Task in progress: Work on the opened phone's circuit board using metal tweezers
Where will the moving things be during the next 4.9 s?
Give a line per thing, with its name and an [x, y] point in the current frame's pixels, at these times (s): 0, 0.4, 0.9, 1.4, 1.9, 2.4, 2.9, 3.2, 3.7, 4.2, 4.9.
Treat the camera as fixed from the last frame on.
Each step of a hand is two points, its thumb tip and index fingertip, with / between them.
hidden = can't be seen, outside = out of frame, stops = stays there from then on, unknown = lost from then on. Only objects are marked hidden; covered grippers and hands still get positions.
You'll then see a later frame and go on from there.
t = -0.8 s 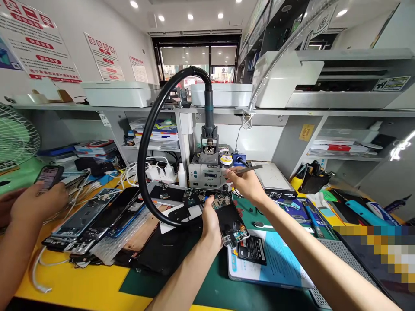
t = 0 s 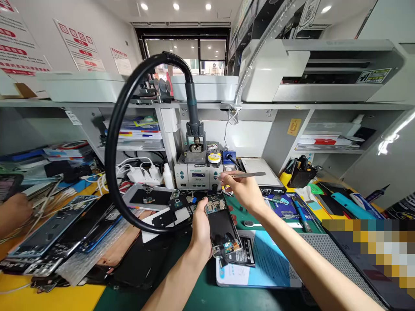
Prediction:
metal tweezers: [244, 175] [276, 193] [282, 204] [279, 204] [280, 201] [281, 201] [275, 201] [274, 201] [275, 201] [282, 201] [285, 202]
right hand: [220, 173]/[220, 174] [254, 187]/[250, 193] [254, 198]/[250, 204] [253, 198]/[251, 206] [254, 196]/[252, 205] [253, 195]/[251, 204] [252, 195]/[247, 201] [251, 195]/[248, 202] [252, 195]/[248, 203] [256, 195]/[252, 201] [258, 196]/[256, 202]

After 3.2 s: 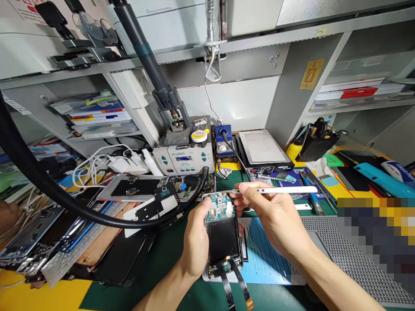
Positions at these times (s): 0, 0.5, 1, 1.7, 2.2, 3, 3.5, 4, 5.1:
metal tweezers: [272, 190] [274, 190] [284, 191] [289, 194] [286, 192] [284, 191] [286, 191] [293, 193] [302, 191]
left hand: [211, 195]/[234, 198] [214, 196]/[235, 200] [211, 196]/[235, 200] [208, 195]/[238, 214] [205, 196]/[240, 212] [205, 196]/[241, 214] [207, 197]/[235, 204] [204, 198]/[237, 210] [211, 199]/[235, 214]
right hand: [241, 183]/[237, 191] [241, 184]/[238, 192] [245, 184]/[242, 190] [248, 186]/[245, 194] [248, 185]/[244, 191] [248, 186]/[244, 188] [247, 187]/[243, 191] [257, 185]/[253, 192] [254, 185]/[252, 193]

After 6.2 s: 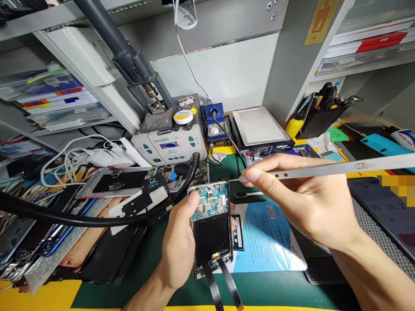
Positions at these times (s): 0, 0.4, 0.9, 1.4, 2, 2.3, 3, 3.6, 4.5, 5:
opened smartphone with exposed circuit board: [211, 228] [212, 230] [214, 233] [213, 234] [212, 235] [205, 238] [206, 234] [213, 232] [216, 233] [206, 228]
metal tweezers: [321, 170] [321, 165] [314, 155] [316, 158] [332, 159] [335, 170] [286, 167] [297, 170] [284, 166] [287, 156]
left hand: [196, 192]/[216, 193] [199, 190]/[221, 197] [204, 192]/[227, 203] [203, 192]/[227, 205] [197, 193]/[226, 203] [185, 204]/[216, 203] [185, 193]/[231, 207] [188, 187]/[233, 203] [191, 188]/[227, 187] [179, 185]/[220, 186]
right hand: [247, 171]/[246, 180] [247, 172]/[247, 183] [252, 165]/[253, 178] [247, 168]/[248, 183] [254, 168]/[254, 183] [256, 180]/[252, 194] [242, 165]/[234, 181] [236, 164]/[235, 181] [241, 158]/[242, 171] [239, 168]/[240, 185]

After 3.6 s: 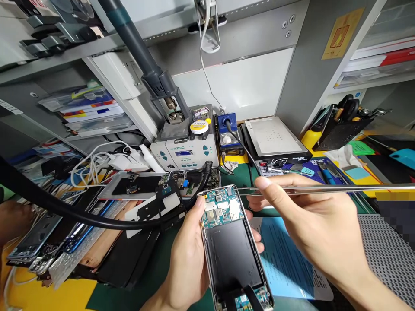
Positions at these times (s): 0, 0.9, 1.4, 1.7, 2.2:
opened smartphone with exposed circuit board: [230, 246] [233, 247] [224, 242] [219, 243] [219, 241]
metal tweezers: [324, 189] [308, 183] [313, 174] [307, 177] [319, 185]
left hand: [204, 197]/[251, 217] [208, 198]/[244, 199] [196, 195]/[237, 199] [192, 195]/[219, 182] [191, 198]/[216, 184]
right hand: [256, 178]/[255, 195] [260, 172]/[260, 184] [261, 183]/[260, 200] [256, 191]/[262, 218] [249, 194]/[251, 223]

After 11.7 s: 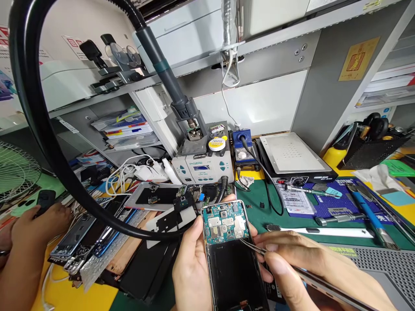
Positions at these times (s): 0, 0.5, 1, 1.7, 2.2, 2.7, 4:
metal tweezers: hidden [313, 278] [338, 271] [340, 282] [329, 285] [339, 282] [305, 285]
left hand: [211, 218]/[216, 211] [206, 212]/[222, 202] [209, 213]/[227, 203] [207, 213]/[229, 206] [208, 211]/[227, 206] [209, 211]/[224, 204] [206, 213]/[224, 204]

